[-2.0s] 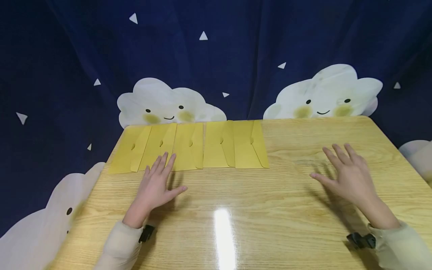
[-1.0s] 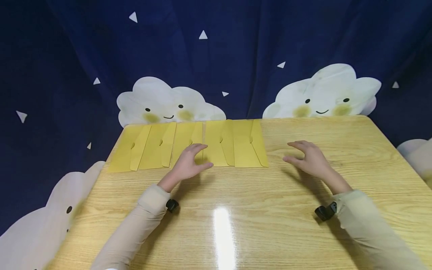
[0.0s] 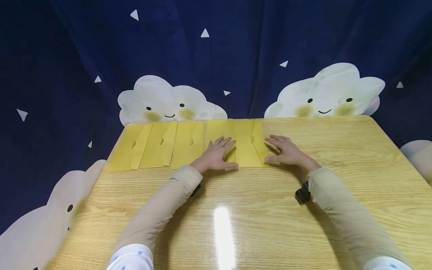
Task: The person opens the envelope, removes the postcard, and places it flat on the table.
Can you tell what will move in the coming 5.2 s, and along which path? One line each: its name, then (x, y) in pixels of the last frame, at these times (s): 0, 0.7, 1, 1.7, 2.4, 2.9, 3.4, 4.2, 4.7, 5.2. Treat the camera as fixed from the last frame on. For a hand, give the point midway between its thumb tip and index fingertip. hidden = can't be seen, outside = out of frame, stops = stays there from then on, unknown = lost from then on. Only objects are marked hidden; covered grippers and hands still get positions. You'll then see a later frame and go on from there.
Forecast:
yellow envelope: (249, 143) (250, 144) (251, 145) (253, 150) (255, 155) (256, 159) (257, 163) (258, 170) (258, 175) (258, 180)

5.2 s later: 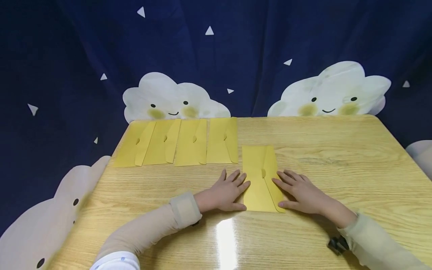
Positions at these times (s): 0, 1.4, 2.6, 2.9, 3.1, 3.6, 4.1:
yellow envelope: (261, 178) (262, 188) (263, 191) stops
right hand: (277, 191) (275, 185) (272, 182) stops

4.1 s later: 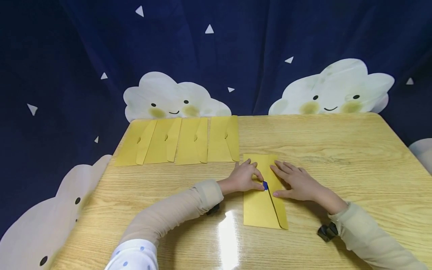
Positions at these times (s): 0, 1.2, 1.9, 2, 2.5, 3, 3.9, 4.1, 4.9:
blue postcard with white text: (265, 187) (265, 187) (265, 187) (265, 187) (265, 187) (265, 187) (265, 187) (265, 187) (282, 200)
right hand: (273, 179) (279, 177) (288, 180) (290, 181) (289, 186) (288, 188) (287, 187) (286, 188) (286, 191)

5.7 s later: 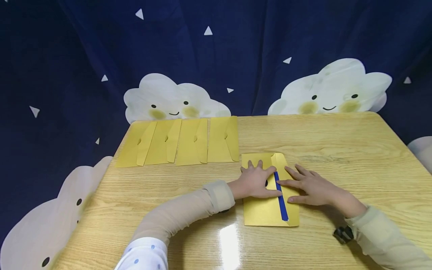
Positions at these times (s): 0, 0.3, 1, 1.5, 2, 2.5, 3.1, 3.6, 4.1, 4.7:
blue postcard with white text: (281, 196) (280, 196) (281, 196) (284, 196) (285, 195) (286, 194) (286, 194) (287, 194) (290, 193) (295, 191)
right hand: (284, 191) (281, 191) (280, 190) (287, 190) (293, 189) (292, 184) (288, 185) (291, 184) (297, 183) (304, 180)

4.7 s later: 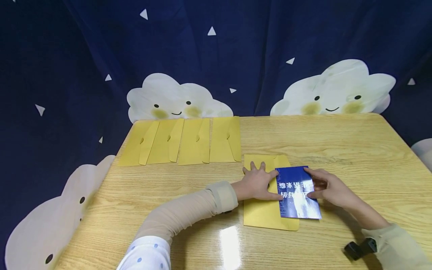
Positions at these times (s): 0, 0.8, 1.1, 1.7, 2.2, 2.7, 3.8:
yellow envelope: (265, 192) (266, 192) (267, 192) (268, 191) (268, 190) (269, 190) (281, 189)
blue postcard with white text: (297, 192) (306, 186) (312, 183) (314, 176) (317, 173) (319, 172) (328, 165)
left hand: (283, 185) (283, 186) (283, 185) (273, 186) (259, 202) (258, 209) (271, 212)
right hand: (306, 181) (318, 174) (322, 170) (325, 165) (329, 163) (330, 163) (339, 157)

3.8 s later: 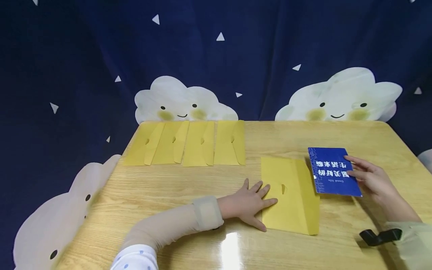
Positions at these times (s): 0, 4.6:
blue postcard with white text: (333, 171) (381, 161)
right hand: (345, 163) (385, 171)

